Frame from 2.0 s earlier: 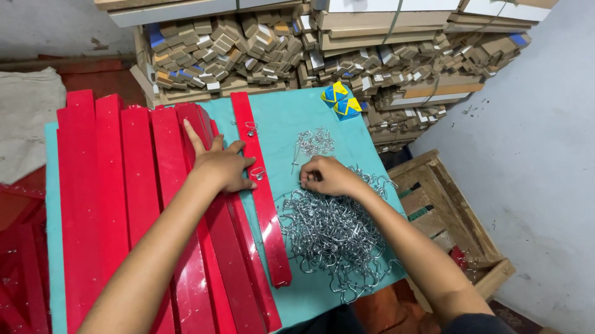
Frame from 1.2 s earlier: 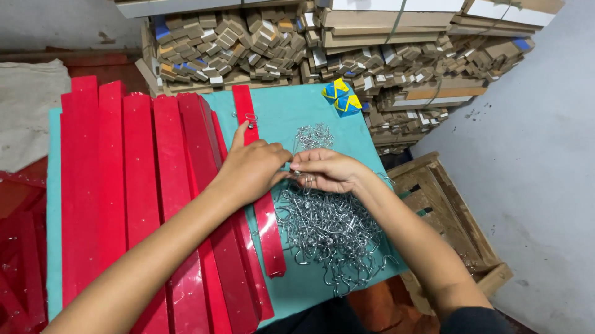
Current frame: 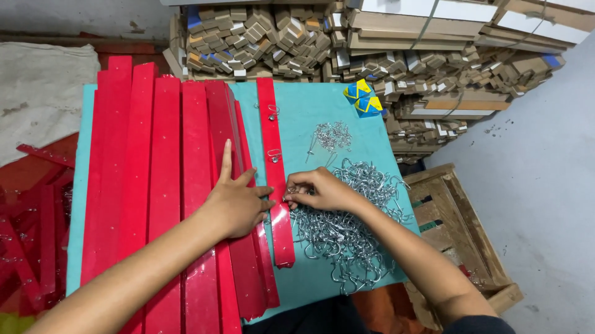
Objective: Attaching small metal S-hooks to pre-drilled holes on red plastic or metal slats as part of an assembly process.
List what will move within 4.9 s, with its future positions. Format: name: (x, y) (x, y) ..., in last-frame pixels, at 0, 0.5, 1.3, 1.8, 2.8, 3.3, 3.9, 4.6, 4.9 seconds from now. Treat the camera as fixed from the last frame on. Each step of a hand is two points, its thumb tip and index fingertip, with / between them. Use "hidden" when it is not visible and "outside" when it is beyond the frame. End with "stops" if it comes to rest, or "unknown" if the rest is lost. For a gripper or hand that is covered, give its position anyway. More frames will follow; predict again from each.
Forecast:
metal hook: hidden hidden hidden (319, 163) (282, 98) (279, 86) (277, 86) (277, 86) (265, 84)
left hand: (265, 215)/(271, 205) (266, 219)/(275, 207) (271, 230)/(272, 205) (267, 193)/(270, 170) (270, 127)/(268, 92) (272, 137)/(274, 100) (269, 140)/(273, 101) stops
right hand: (292, 198)/(281, 192) (291, 199)/(279, 190) (297, 210)/(299, 195) (316, 161)/(319, 170) (284, 105)/(285, 89) (278, 87)/(277, 86) (278, 87)/(276, 87) (277, 89)/(274, 89) (275, 93)/(272, 96)

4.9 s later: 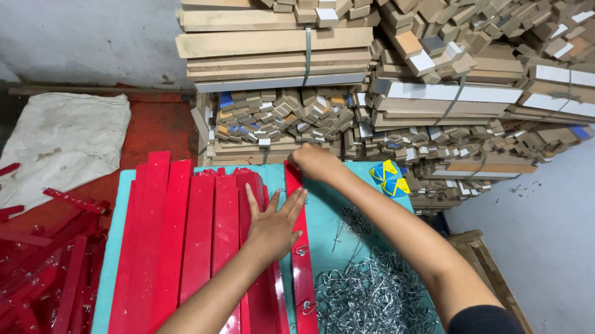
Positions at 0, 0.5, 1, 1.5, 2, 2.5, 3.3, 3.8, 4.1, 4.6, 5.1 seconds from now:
metal hook: hidden hidden hidden hidden (380, 312) outside outside outside outside outside outside
left hand: (298, 233)/(303, 192) (297, 233)/(301, 192) (304, 265)/(309, 225) outside/(311, 305) outside outside outside outside outside outside outside/(279, 331)
right hand: (301, 169)/(298, 171) (296, 173)/(290, 162) (376, 271)/(370, 260) (378, 271)/(375, 265) (380, 309)/(378, 309) outside outside outside outside (321, 276)/(323, 263) (294, 252)/(302, 255)

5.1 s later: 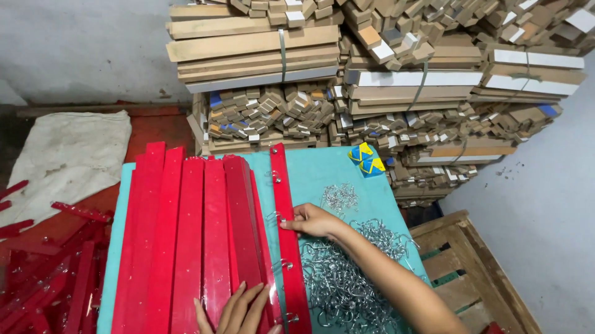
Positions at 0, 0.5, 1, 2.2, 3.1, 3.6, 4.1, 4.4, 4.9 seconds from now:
red slat with hooks: (287, 229) (331, 229) (453, 280) (488, 330) (484, 326) (479, 332) outside stops
metal hook: (286, 265) (325, 270) (447, 328) outside (490, 333) outside outside outside outside
metal hook: (274, 149) (348, 130) (539, 208) (551, 310) (548, 307) (542, 309) (527, 313) (521, 311) (524, 307)
metal hook: (293, 319) outside hidden hidden hidden hidden outside stops
left hand: (284, 321)/(267, 289) (327, 317)/(300, 264) outside/(413, 302) outside outside outside outside outside outside
right hand: (281, 226)/(288, 229) (331, 215)/(322, 208) (473, 273)/(444, 256) outside/(499, 333) outside outside outside outside outside

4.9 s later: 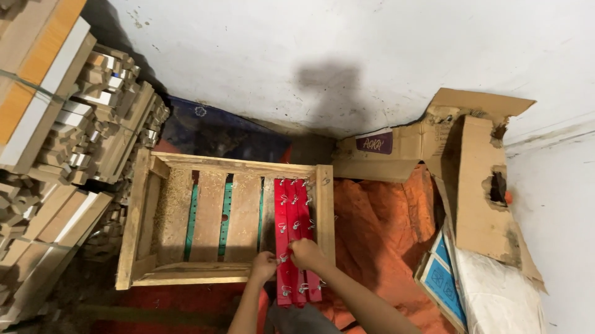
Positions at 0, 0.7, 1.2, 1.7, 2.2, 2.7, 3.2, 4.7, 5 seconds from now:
red slat with hooks: (282, 237) (280, 242) (280, 249) (280, 249) (280, 249) (280, 249) (280, 249) (280, 249) hidden
left hand: (280, 260)/(278, 258) (272, 257)/(267, 241) outside outside unknown
right hand: (295, 253)/(294, 256) (284, 250)/(282, 245) (188, 327)/(171, 324) outside outside outside outside outside outside

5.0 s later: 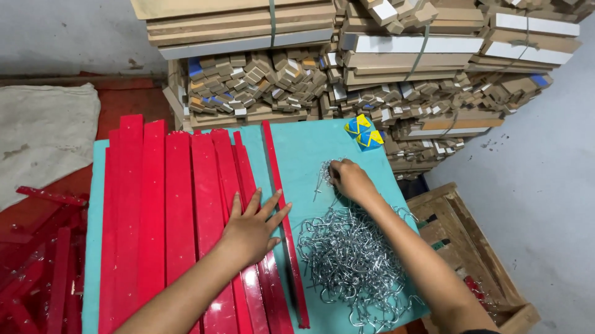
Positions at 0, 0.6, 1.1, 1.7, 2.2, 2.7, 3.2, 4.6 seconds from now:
small metal screw eye: hidden (301, 164) (287, 155) hidden hidden (273, 144) stops
right hand: (336, 183)/(333, 175) (304, 163)/(302, 160) (295, 158)/(287, 154) (290, 160)/(287, 161) (290, 162)/(287, 162) (278, 144)/(275, 142) (274, 147)/(275, 145) (270, 150)/(278, 154)

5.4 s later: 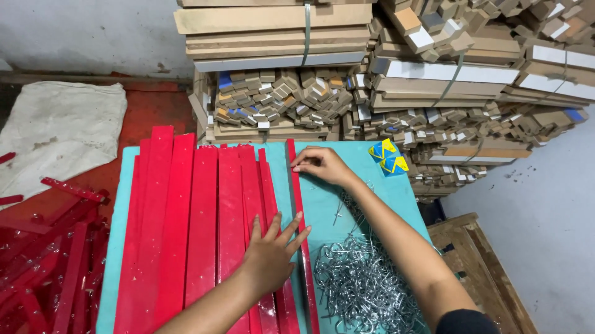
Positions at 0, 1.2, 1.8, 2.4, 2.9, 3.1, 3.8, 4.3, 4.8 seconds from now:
small metal screw eye: hidden hidden hidden hidden (314, 185) (315, 203) (315, 298) stops
left hand: (295, 263)/(310, 226) (291, 262)/(308, 226) (293, 262)/(309, 226) (309, 281)/(308, 229) (309, 287)/(313, 239) (311, 290)/(313, 239) (309, 288)/(311, 240) (311, 293)/(315, 241) (311, 293)/(314, 242)
right hand: (295, 170)/(293, 166) (295, 168)/(290, 163) (293, 162)/(297, 162) (315, 193)/(313, 190) (315, 189)/(317, 188) (326, 195)/(326, 193) (315, 303)/(317, 300) (317, 304)/(320, 307) (318, 303)/(321, 308)

